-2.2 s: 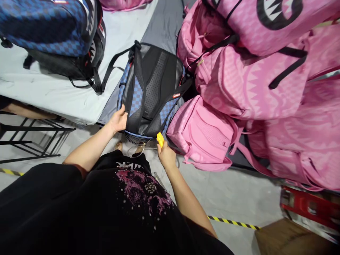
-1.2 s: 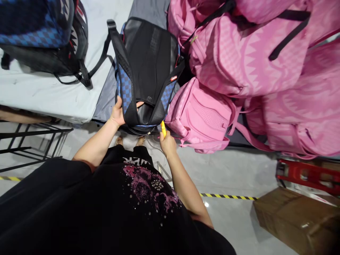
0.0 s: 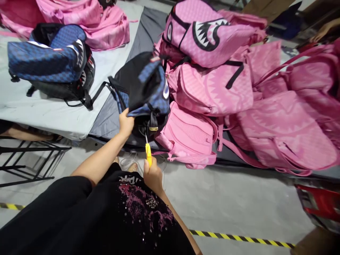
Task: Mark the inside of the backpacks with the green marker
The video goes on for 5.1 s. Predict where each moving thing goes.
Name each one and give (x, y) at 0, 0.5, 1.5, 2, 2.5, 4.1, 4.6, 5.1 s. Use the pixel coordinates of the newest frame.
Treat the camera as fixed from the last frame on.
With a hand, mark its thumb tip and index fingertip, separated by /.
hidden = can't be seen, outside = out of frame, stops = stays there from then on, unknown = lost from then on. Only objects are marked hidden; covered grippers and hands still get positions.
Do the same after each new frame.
blue checkered shark-mouth backpack: (142, 92) (118, 108) (139, 108) (125, 97) (117, 90) (134, 90) (139, 98) (141, 99)
yellow-handled tool: (148, 153) (148, 162) (138, 149) (132, 142) hidden hidden (152, 117) (149, 115)
left hand: (135, 117)/(138, 109) (134, 158)/(132, 142) (156, 132)/(150, 134) (137, 97)/(133, 102) (124, 78)/(122, 88) (138, 107)/(142, 107) (133, 142)/(132, 142) (124, 141)/(124, 142)
right hand: (146, 161)/(145, 160) (147, 168)/(148, 169) unknown

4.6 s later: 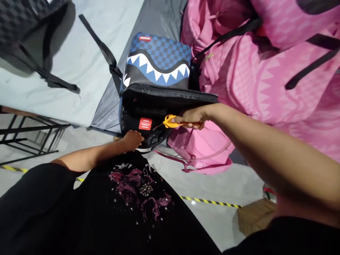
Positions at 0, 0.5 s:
left hand: (141, 144)/(140, 142) (131, 141)/(131, 142)

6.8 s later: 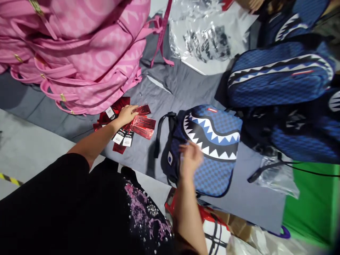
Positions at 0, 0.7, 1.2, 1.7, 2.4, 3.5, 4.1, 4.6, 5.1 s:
dark red hang tag with white label: hidden hidden (135, 136) (146, 153) (142, 176) (166, 187) (167, 185) (164, 187) (160, 188)
left hand: (137, 114)/(139, 108) (137, 118)/(140, 116) (140, 113)/(141, 108) (157, 162)/(156, 165) (161, 174)/(162, 175) (167, 178)/(167, 179) (170, 180)/(171, 181) (167, 178)/(168, 181) (166, 179)/(164, 180)
right hand: (189, 145)/(186, 142) (133, 124)/(130, 126) (145, 140)/(142, 141) (157, 171)/(156, 168) (171, 181)/(170, 176) (175, 182)/(172, 178) (178, 184)/(174, 184) (172, 183)/(169, 185) (170, 182)/(167, 184)

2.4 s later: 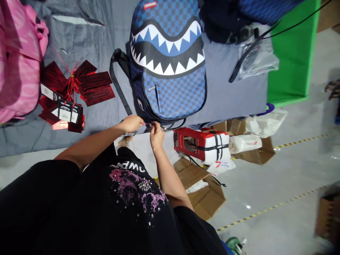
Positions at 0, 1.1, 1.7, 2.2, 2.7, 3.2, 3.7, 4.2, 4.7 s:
dark red hang tag with white label: (125, 140) (150, 134) (150, 133) (148, 137) (146, 139) (149, 139) (149, 139) (145, 136) (141, 133)
left hand: (141, 126)/(144, 127) (146, 126)/(148, 126) (150, 126)/(152, 126) (147, 126)/(150, 128) (147, 128)/(147, 129) (148, 130)/(148, 129) (148, 128)/(146, 128) (147, 128)/(146, 128) (147, 125)/(147, 126)
right hand: (154, 127)/(152, 123) (153, 124)/(150, 123) (156, 124)/(154, 127) (152, 127)/(151, 130) (151, 128)/(150, 131) (151, 127)/(150, 130) (149, 126)/(149, 129) stops

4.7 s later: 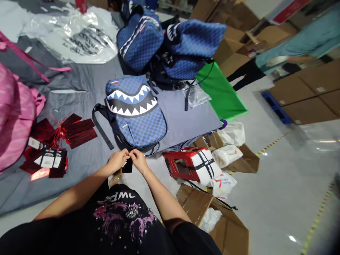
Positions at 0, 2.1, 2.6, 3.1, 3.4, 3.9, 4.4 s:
blue checkered shark-mouth backpack: (135, 113) (155, 107) (145, 111) (155, 112) (170, 110) (165, 117) (163, 123)
dark red hang tag with white label: (127, 165) (177, 127) (177, 127) (177, 127) hidden hidden hidden
green marker: hidden hidden hidden (209, 104) (204, 103) (193, 102) (188, 123)
right hand: (130, 153)/(130, 156) (178, 128)/(174, 127) (205, 99)/(206, 98) (209, 100)/(209, 100) (208, 101)/(200, 101) (190, 103)/(189, 101) (184, 120)/(185, 121)

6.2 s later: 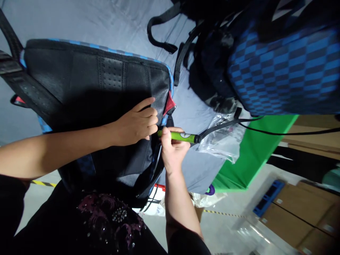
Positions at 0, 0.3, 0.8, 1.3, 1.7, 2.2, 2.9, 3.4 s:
blue checkered shark-mouth backpack: (101, 117) (100, 115) (100, 113) (104, 116) (120, 115) (120, 159) (114, 159) (115, 159)
green marker: (179, 137) (181, 135) (179, 137) (183, 138) (195, 147) (164, 153) (145, 171) (150, 148)
left hand: (151, 134)/(149, 129) (152, 133)/(149, 128) (153, 133)/(149, 129) (151, 132)/(151, 129) (172, 114)/(168, 108) (141, 134)/(132, 126) (139, 123)/(171, 115) (142, 116)/(162, 106)
right hand: (165, 128)/(163, 133) (166, 127)/(164, 133) (165, 128)/(164, 133) (166, 127)/(164, 132) (189, 137)/(199, 119) (152, 140)/(154, 130) (135, 165)/(136, 150) (136, 152)/(134, 138)

